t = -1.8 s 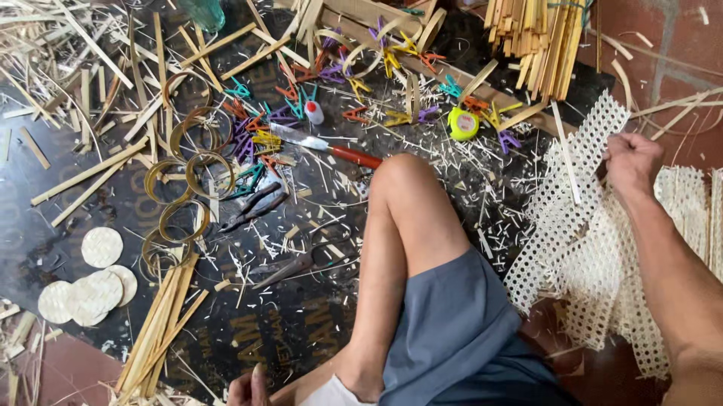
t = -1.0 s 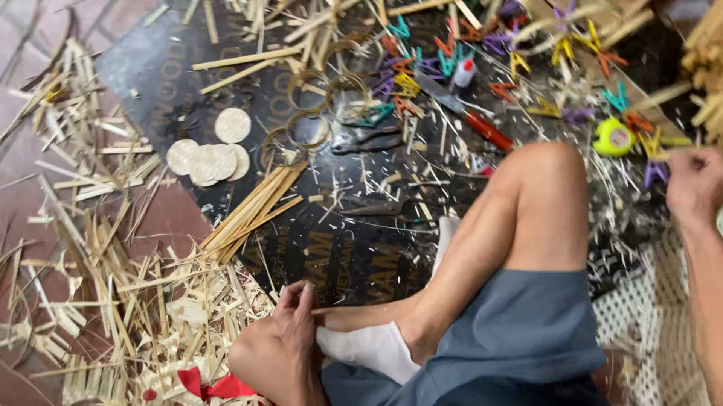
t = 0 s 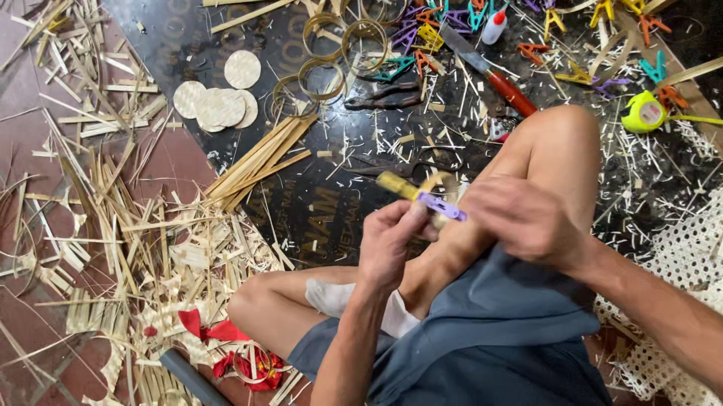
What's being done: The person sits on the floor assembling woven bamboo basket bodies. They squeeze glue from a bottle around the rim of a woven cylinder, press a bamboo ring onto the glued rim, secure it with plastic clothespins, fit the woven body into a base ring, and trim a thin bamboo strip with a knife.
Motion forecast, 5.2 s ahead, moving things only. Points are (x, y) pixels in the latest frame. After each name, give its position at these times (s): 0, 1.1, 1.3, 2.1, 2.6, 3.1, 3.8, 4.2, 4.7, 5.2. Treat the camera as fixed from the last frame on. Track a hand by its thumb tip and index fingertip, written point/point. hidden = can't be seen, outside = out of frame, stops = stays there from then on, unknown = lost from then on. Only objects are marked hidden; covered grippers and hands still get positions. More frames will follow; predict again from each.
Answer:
bamboo ring: (438, 194) (453, 284) (405, 231) (361, 19) hidden hidden hidden hidden hidden hidden
purple clothespin: (442, 206) (452, 245) (514, 163) hidden hidden hidden hidden hidden hidden hidden
yellow clothespin: (399, 185) (431, 257) (485, 181) hidden hidden hidden hidden hidden hidden hidden
bamboo ring: (610, 56) (610, 56) (599, 62) (528, 97) (433, 144) (380, 197) (351, 23) hidden hidden hidden
purple clothespin: (610, 85) (610, 85) (610, 85) (522, 113) (390, 156) (386, 201) hidden hidden hidden hidden
yellow clothespin: (574, 76) (574, 76) (574, 76) (574, 76) (430, 171) (409, 162) hidden hidden hidden hidden
bamboo ring: (689, 73) (689, 73) (689, 73) (689, 73) (689, 73) (689, 73) (689, 73) (536, 94) (402, 188) (379, 200)
teal clothespin: (654, 68) (654, 68) (654, 68) (654, 68) (654, 68) (654, 68) (654, 68) (542, 55) (405, 213) (399, 165)
orange clothespin: (671, 97) (671, 97) (671, 97) (671, 97) (671, 97) (671, 97) (671, 97) (484, 91) (374, 198) (386, 173)
left hand: (421, 202)/(434, 216) (436, 295)/(425, 304) (408, 261)/(403, 262) (376, 39)/(371, 16) (408, 170)/(422, 169) (381, 222)/(379, 223) (358, 42)/(353, 19) (433, 143)/(458, 145) (357, 223)/(366, 228) (367, 218)/(366, 213)
right hand: (486, 218)/(473, 199) (449, 262)/(432, 253) (504, 174)/(485, 182) (624, 12)/outside (463, 139)/(451, 124) (406, 194)/(391, 170) (691, 50)/(695, 25) (537, 114)/(543, 111) (390, 226)/(376, 216) (366, 178)/(369, 158)

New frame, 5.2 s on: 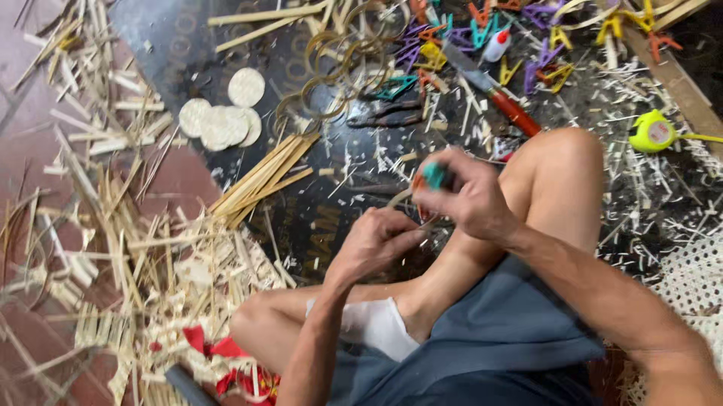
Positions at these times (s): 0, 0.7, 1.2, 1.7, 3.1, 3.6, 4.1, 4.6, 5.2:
bamboo ring: (407, 209) (335, 64) hidden hidden hidden hidden hidden hidden hidden
teal clothespin: (435, 175) (539, 99) stops
orange clothespin: (420, 183) (525, 104) stops
bamboo ring: hidden outside (476, 181) (398, 229) (383, 220) (371, 219) (348, 43) hidden hidden
orange clothespin: (662, 45) (651, 45) (442, 181) (419, 223) (422, 228) (539, 129) (560, 105) stops
yellow clothespin: hidden outside (489, 204) (428, 254) (433, 220) (566, 123) hidden hidden hidden
bamboo ring: (585, 11) (585, 11) (585, 11) hidden hidden hidden (589, 17) (555, 135) (412, 218)
yellow clothespin: (604, 29) (604, 29) (604, 29) hidden hidden hidden (604, 31) (532, 95) (371, 238)
purple clothespin: outside outside outside hidden hidden hidden outside (600, 95) (432, 247)
left hand: (420, 237)/(417, 231) (365, 84)/(355, 67) (443, 199)/(457, 194) (395, 262)/(398, 254) (371, 241)/(381, 234) (359, 221)/(364, 216) (364, 52)/(360, 48) (382, 100)/(386, 94) (385, 274)/(386, 276)
right hand: (424, 197)/(426, 176) outside (481, 223)/(480, 207) (431, 276)/(417, 264) (406, 224)/(405, 225) (534, 121)/(536, 124) outside (554, 163)/(561, 156) (421, 280)/(404, 258)

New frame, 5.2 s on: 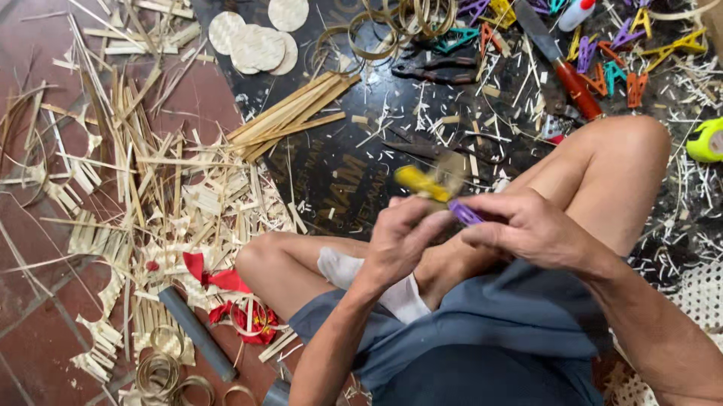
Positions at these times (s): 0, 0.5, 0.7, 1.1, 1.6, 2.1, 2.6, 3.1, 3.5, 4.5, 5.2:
bamboo ring: (448, 180) (473, 228) (453, 183) outside hidden hidden hidden hidden hidden hidden hidden
yellow clothespin: (421, 183) (452, 233) (474, 160) (671, 93) stops
purple clothespin: (465, 213) (442, 190) (491, 121) (650, 67) (651, 77) (651, 77) hidden hidden hidden hidden hidden
bamboo ring: hidden hidden hidden outside outside (490, 148) (478, 185) (483, 193) (445, 164) (334, 166) (334, 166)
yellow clothespin: hidden hidden hidden hidden outside (458, 137) (457, 174) (554, 118) hidden hidden hidden
purple clothespin: hidden hidden hidden hidden outside (532, 137) (585, 172) (537, 182) (420, 179) hidden outside
left hand: (445, 216)/(443, 220) (445, 250)/(448, 261) (437, 222)/(443, 236) (425, 52)/(419, 59) (427, 48)/(428, 45) (467, 158)/(482, 161) (455, 204)/(460, 206) (460, 205)/(470, 207) (443, 194)/(449, 186) (299, 191)/(293, 180) (328, 197)/(324, 190)
right hand: (480, 231)/(461, 206) (440, 205)/(433, 204) (472, 131)/(468, 133) (674, 36)/(704, 26) outside (506, 186)/(504, 176) (540, 183)/(522, 176) (568, 90)/(556, 102) (480, 178)/(482, 157) unknown

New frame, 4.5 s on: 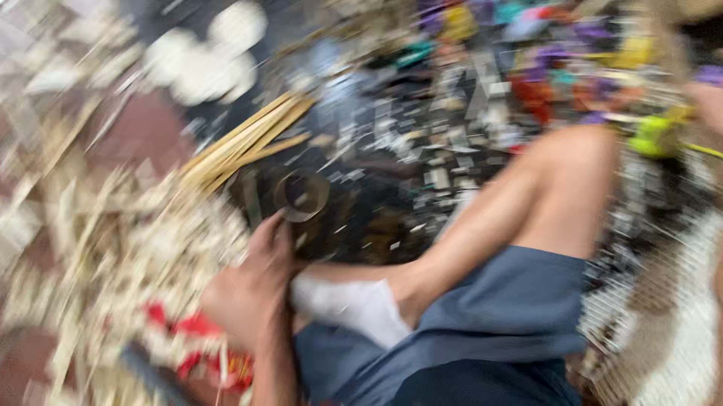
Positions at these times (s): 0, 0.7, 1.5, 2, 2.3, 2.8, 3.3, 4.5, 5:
bamboo ring: (302, 195) (302, 195) (302, 195) (302, 195) (302, 195) (302, 195) (302, 195) (302, 195) (309, 173)
bamboo ring: (643, 104) (643, 104) (517, 126) (437, 193) (445, 218) (380, 12) hidden hidden hidden
orange clothespin: (635, 105) (635, 105) (452, 148) (412, 207) (449, 219) (615, 81) hidden hidden hidden
purple clothespin: (618, 123) (618, 123) (508, 171) (465, 221) (471, 194) (644, 54) hidden hidden hidden
bamboo ring: hidden hidden hidden hidden hidden hidden outside (357, 199) (309, 174)
orange clothespin: hidden hidden hidden hidden hidden hidden outside (541, 84) hidden
purple clothespin: hidden hidden hidden hidden hidden hidden outside (506, 105) hidden
left hand: (279, 234)/(271, 223) (308, 229)/(303, 222) (444, 212)/(450, 196) (434, 234)/(438, 238) (455, 249)/(456, 243) (406, 38)/(399, 46) (441, 99)/(450, 98) (376, 224)/(373, 224) (322, 190)/(322, 190)

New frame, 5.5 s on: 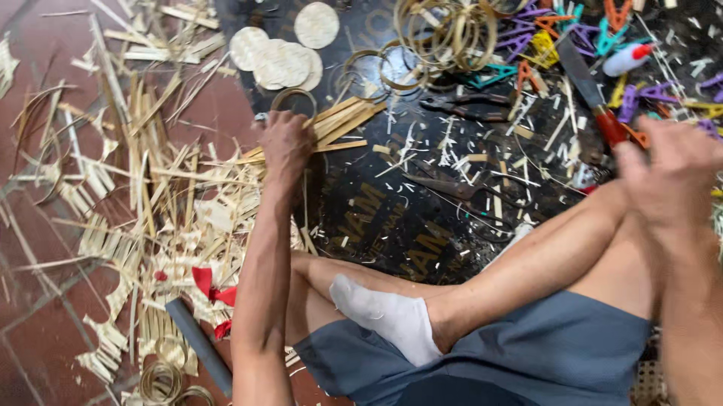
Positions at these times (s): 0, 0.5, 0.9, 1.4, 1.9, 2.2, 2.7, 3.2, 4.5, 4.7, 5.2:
bamboo ring: (294, 108) (284, 155) stops
bamboo ring: (294, 111) (288, 136) (284, 158) stops
white woven cane strip: hidden outside outside outside outside outside (285, 318) (261, 318) (306, 335) (273, 325) (257, 349)
dark metal scissors: (461, 191) (461, 191) (461, 191) (461, 191) (461, 191) (461, 196) (462, 205) (447, 189) (432, 256) (440, 252) (407, 273)
left hand: (313, 131)/(305, 126) (332, 204)/(328, 193) (353, 258)/(350, 243) (352, 276)/(352, 263) (421, 312)/(417, 282) (408, 307)/(406, 287) (320, 292)/(339, 268) (322, 287)/(315, 267) (367, 309)/(371, 293) (349, 280)/(359, 266) (349, 273)/(358, 255)
right hand: (626, 150)/(644, 131) outside outside outside outside outside/(473, 350) (488, 236)/(473, 197) (465, 227)/(466, 197) (410, 287)/(411, 263) (415, 287)/(411, 256) (409, 313)/(396, 266)

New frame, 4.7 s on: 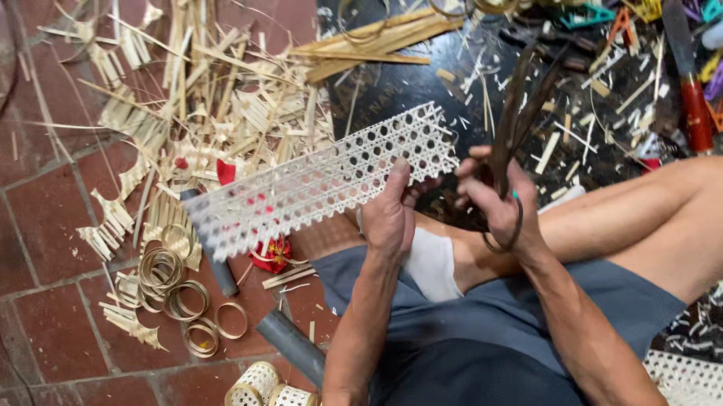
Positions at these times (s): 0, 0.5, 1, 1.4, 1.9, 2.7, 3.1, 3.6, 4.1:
white woven cane strip: (322, 180) (309, 190) (315, 184) (323, 186) (330, 184) (388, 167) (392, 221) (415, 234) (383, 198)
dark metal scissors: (505, 152) (465, 167) (468, 167) (466, 168) (470, 124) (509, 125) stops
left hand: (399, 167)/(411, 157) (408, 151)/(419, 137) (412, 150)/(426, 134) (415, 155)/(427, 142) (398, 166)/(408, 158) (313, 172)/(391, 147) (351, 171)/(357, 161) (369, 241)/(407, 216) (375, 235)/(375, 212)
right hand: (466, 187)/(470, 156) (453, 211)/(451, 163) (458, 209)/(450, 176) (460, 195)/(455, 179) (481, 149)/(472, 135) (438, 262)/(432, 216) (432, 291)/(415, 274) (426, 208)/(415, 210) (419, 221)/(412, 207)

